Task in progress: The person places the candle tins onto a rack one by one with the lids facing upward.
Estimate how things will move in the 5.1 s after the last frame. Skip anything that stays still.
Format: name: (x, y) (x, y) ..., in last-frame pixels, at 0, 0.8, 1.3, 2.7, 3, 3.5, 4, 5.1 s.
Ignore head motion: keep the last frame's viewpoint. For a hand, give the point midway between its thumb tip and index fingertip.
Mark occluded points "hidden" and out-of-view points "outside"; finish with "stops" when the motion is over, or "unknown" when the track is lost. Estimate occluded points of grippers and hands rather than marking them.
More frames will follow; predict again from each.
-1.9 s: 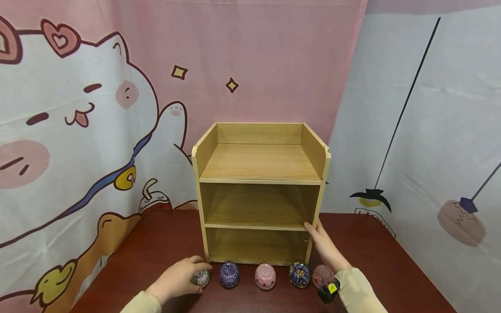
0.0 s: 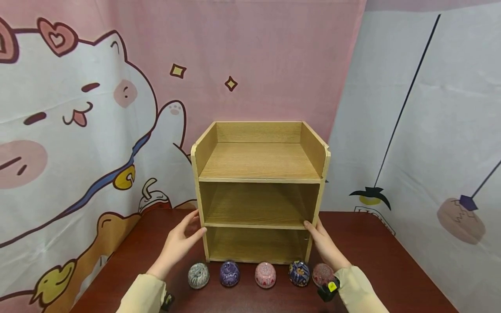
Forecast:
right hand: (313, 215) (313, 215) (313, 215) (328, 260) (330, 266) (331, 270) (328, 271) (327, 274)

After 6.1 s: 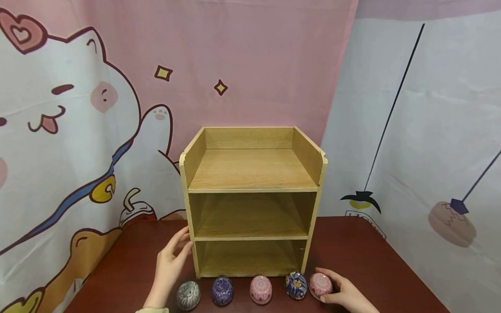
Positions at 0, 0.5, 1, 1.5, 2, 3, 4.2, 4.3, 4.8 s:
pink patterned candle tin: (321, 286) (320, 286) (320, 285) (320, 284) (320, 283) (323, 274) (320, 266) stops
right hand: (323, 283) (323, 283) (323, 284) (324, 283) (324, 281) (328, 274) (325, 265) stops

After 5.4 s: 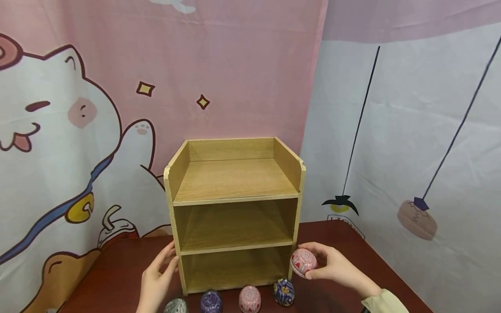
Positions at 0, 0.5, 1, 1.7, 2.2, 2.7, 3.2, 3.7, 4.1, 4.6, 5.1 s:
pink patterned candle tin: (304, 263) (302, 260) (301, 256) (304, 255) (298, 254) (299, 251) (296, 247) (296, 245) (295, 244) (293, 240) (292, 239)
right hand: (308, 261) (306, 259) (306, 256) (308, 254) (303, 252) (303, 250) (302, 246) (300, 243) (299, 243) (298, 239) (297, 238)

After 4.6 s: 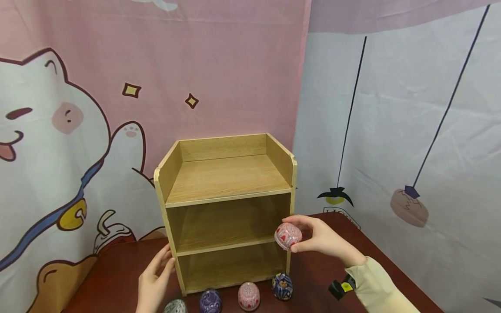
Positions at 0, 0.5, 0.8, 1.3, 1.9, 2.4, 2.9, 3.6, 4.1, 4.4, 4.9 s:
pink patterned candle tin: (288, 236) (287, 234) (286, 231) (285, 230) (283, 229) (282, 229) (282, 227) (280, 225) stops
right hand: (293, 235) (291, 233) (291, 230) (289, 229) (288, 228) (287, 228) (287, 226) (284, 224) stops

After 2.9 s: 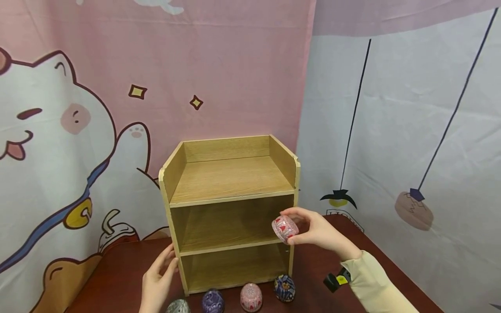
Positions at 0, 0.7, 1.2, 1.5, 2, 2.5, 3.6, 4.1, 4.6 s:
pink patterned candle tin: (285, 229) (283, 226) (280, 224) (280, 223) (280, 223) (278, 222) (273, 220) (272, 217) (270, 206)
right hand: (290, 227) (287, 225) (284, 222) (284, 223) (284, 223) (281, 220) (275, 220) (274, 215) (272, 205)

